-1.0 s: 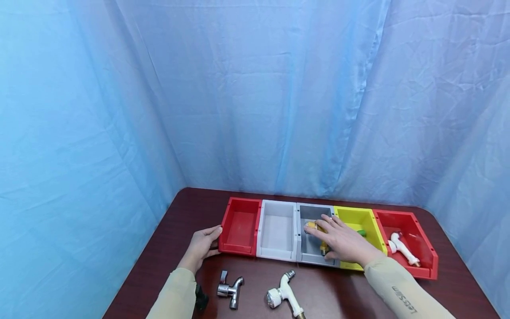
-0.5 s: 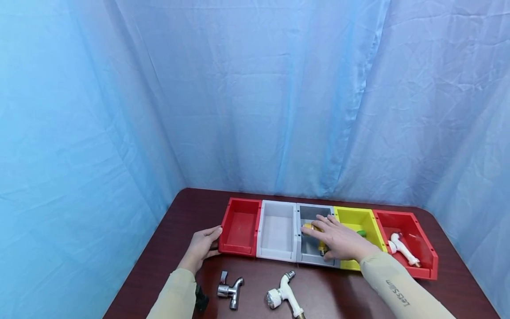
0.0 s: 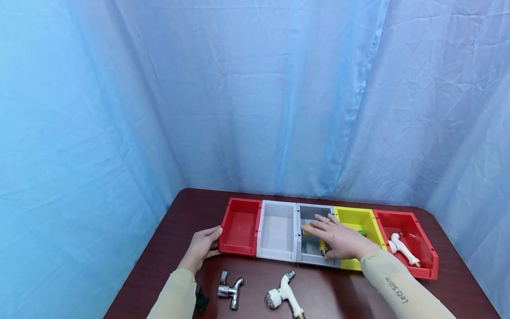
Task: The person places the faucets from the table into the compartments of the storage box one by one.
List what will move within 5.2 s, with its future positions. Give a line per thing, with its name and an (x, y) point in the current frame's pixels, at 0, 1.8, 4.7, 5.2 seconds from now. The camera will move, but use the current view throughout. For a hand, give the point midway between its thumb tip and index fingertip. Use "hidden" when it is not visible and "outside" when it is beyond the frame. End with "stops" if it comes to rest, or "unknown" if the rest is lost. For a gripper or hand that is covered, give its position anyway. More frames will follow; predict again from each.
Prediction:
left hand: (224, 227) (223, 227) (245, 294) (243, 298)
right hand: (314, 242) (414, 232) unknown

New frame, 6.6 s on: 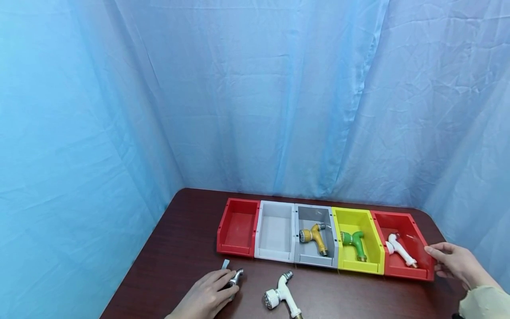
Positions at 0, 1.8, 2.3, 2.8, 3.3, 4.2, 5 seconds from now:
chrome faucet: (230, 280) (256, 234) (265, 227) (271, 225) (274, 226) (276, 230) (273, 240)
left hand: (238, 295) (264, 244) (273, 236) (279, 234) (281, 235) (284, 237) (287, 254)

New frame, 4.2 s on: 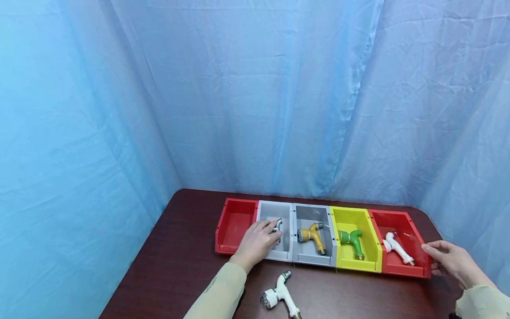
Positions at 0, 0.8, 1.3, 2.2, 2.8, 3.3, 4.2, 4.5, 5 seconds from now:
chrome faucet: (274, 229) (271, 240) stops
white faucet with chrome knob: (280, 293) (280, 293) (280, 293) (284, 295) (278, 285) (276, 285) (278, 281) (275, 272) (264, 251)
left hand: (282, 236) (285, 254) (292, 279) (296, 299) (293, 296) (289, 298) (288, 299) (284, 289) (272, 268)

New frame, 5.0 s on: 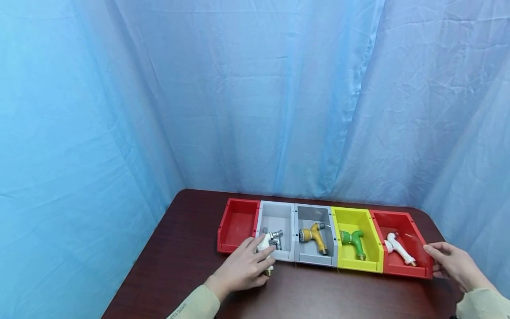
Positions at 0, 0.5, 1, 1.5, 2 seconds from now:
white faucet with chrome knob: (265, 250) (255, 236) (246, 227) (242, 222) (240, 222)
left hand: (273, 267) (263, 251) (256, 242) (251, 236) (250, 235)

